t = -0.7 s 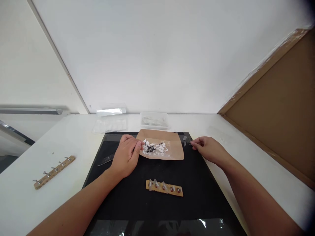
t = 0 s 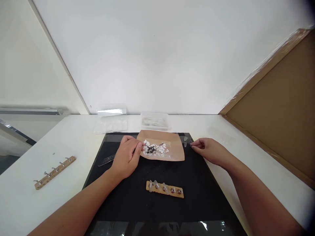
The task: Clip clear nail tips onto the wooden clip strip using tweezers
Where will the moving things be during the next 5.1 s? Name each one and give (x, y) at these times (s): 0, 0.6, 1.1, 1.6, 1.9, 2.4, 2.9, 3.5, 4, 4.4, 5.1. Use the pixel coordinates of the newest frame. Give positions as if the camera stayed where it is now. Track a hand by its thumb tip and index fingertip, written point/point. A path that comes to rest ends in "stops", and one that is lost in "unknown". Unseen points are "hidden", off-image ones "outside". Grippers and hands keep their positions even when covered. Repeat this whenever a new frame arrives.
black curved nail file: (110, 159) (110, 159) (110, 159) (110, 159) (130, 146) (130, 145) (133, 137) (136, 142) (138, 143) (136, 143) (135, 142)
clear nail tip: (190, 145) (194, 143) (181, 139) (181, 143) (181, 144) (181, 143) (181, 141) (180, 144) (178, 145) (178, 146) (177, 147)
left hand: (141, 144)/(144, 150) (141, 144)/(144, 150) (134, 141)/(139, 141) (133, 145)/(130, 145) (132, 147)/(130, 146) (129, 144)/(130, 150) (130, 138)/(130, 144) (135, 142)/(137, 141) (137, 143)/(138, 141) (137, 142)/(138, 143) (133, 141)/(133, 144)
right hand: (193, 148)/(191, 148) (196, 142)/(197, 146) (183, 139)/(183, 142) (182, 142)/(185, 146) (182, 142)/(186, 147) (182, 141)/(187, 147) (183, 140)/(188, 144) (181, 144)/(184, 146) (180, 145)/(182, 148) (179, 145)/(182, 149) (179, 147)/(182, 151)

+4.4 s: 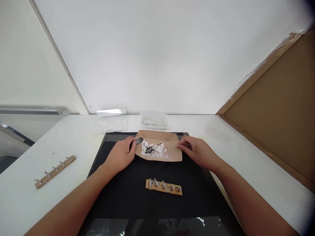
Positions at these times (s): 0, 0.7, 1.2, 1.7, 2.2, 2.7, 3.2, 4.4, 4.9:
black curved nail file: (136, 142) (135, 141) (137, 138) (142, 138) (153, 149) (157, 156) (153, 156) (151, 153) (152, 152)
clear nail tip: (177, 145) (176, 147) (176, 147) (179, 142) (165, 154) (166, 151) (164, 152) (161, 150) (158, 151)
left hand: (137, 142)/(138, 143) (133, 141)/(133, 143) (138, 142)/(138, 138) (139, 142)/(144, 135) (150, 153)/(156, 147) (159, 161)/(167, 159) (158, 157)/(164, 159) (155, 155)/(160, 163) (154, 154)/(157, 163)
right hand: (178, 144)/(181, 148) (177, 146)/(180, 150) (177, 147)/(181, 150) (181, 141)/(184, 144) (168, 152)/(171, 156) (169, 150)/(170, 153) (166, 152)/(167, 154) (163, 150)/(165, 153) (162, 148)/(164, 152)

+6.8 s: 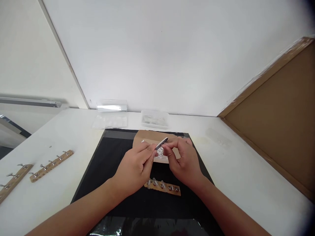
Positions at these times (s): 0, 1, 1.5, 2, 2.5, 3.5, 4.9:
black curved nail file: (158, 147) (157, 146) (152, 149) (154, 149) (154, 148) (153, 150) (156, 148)
clear nail tip: (162, 146) (162, 150) (163, 148) (160, 149) (161, 147) (158, 150) (159, 147)
left hand: (155, 153)/(162, 153) (153, 153)/(158, 141) (153, 151)/(159, 147) (154, 151)/(159, 152) (154, 152)/(160, 151) (154, 151)/(157, 156) (154, 152)/(158, 154)
right hand: (165, 145)/(166, 151) (165, 151)/(166, 150) (165, 149)/(165, 150) (163, 151)/(165, 156) (163, 149)/(169, 156) (163, 147)/(179, 161) (161, 147)/(178, 161)

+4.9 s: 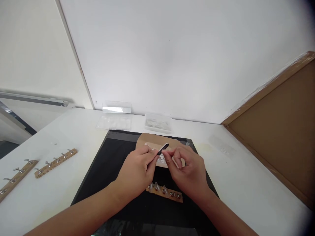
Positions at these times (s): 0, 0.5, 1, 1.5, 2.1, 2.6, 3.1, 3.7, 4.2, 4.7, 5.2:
black curved nail file: (160, 151) (160, 152) (135, 137) (121, 150) stops
clear nail tip: (163, 151) (163, 152) (164, 153) (163, 153) (161, 155) (162, 159) (163, 160) (163, 158) (163, 162) (166, 165) (166, 169)
left hand: (158, 156)/(161, 158) (158, 156)/(160, 161) (133, 139)/(134, 134) (145, 143)/(150, 140) (159, 154)/(163, 154) (162, 158)/(161, 159) (161, 152)/(159, 156) (162, 153)/(164, 158) (165, 159)/(164, 161) (166, 162)/(165, 164) (169, 166)/(160, 166)
right hand: (165, 152)/(182, 166) (166, 152)/(182, 166) (167, 152)/(181, 164) (167, 153)/(180, 164) (166, 156)/(179, 165) (166, 160)/(181, 171) (168, 161)/(185, 173) (168, 161)/(186, 172) (166, 163)/(182, 172) (162, 166)/(171, 164) (162, 174)/(169, 164)

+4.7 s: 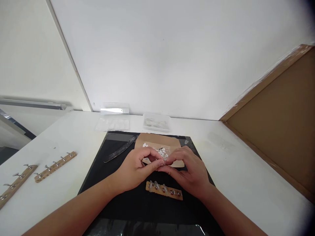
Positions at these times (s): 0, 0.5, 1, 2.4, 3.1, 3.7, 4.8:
clear nail tip: (164, 163) (164, 167) (170, 170) (175, 191) stops
left hand: (164, 160)/(163, 163) (167, 164)/(159, 165) (168, 168)/(162, 169) (168, 206)/(171, 177) (169, 205)/(169, 178) stops
right hand: (161, 165)/(169, 162) (161, 173)/(167, 162) (167, 175)/(178, 173) (173, 201)/(177, 187) (172, 200)/(178, 188) (172, 198)/(178, 189) (172, 202)/(175, 186)

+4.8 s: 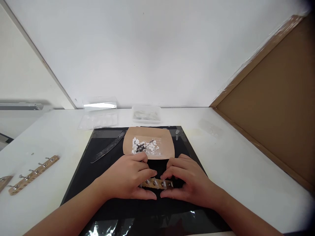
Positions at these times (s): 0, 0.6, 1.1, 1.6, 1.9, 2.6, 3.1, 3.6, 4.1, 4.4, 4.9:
left hand: (157, 198)/(156, 173) (157, 198)/(156, 173) (158, 199)/(156, 173) (157, 198)/(156, 174) (160, 201)/(157, 175) (166, 200)/(164, 189) (164, 194)/(166, 187) (154, 198)/(156, 175) (159, 204)/(160, 183) (161, 205)/(163, 185) (162, 205)/(162, 186)
right hand: (162, 196)/(165, 179) (163, 195)/(165, 180) (164, 193)/(165, 180) (164, 194)/(166, 180) (164, 195)/(166, 181) (164, 191)/(168, 182) (164, 191)/(169, 184) (164, 194)/(168, 182) (164, 193)/(168, 182) stops

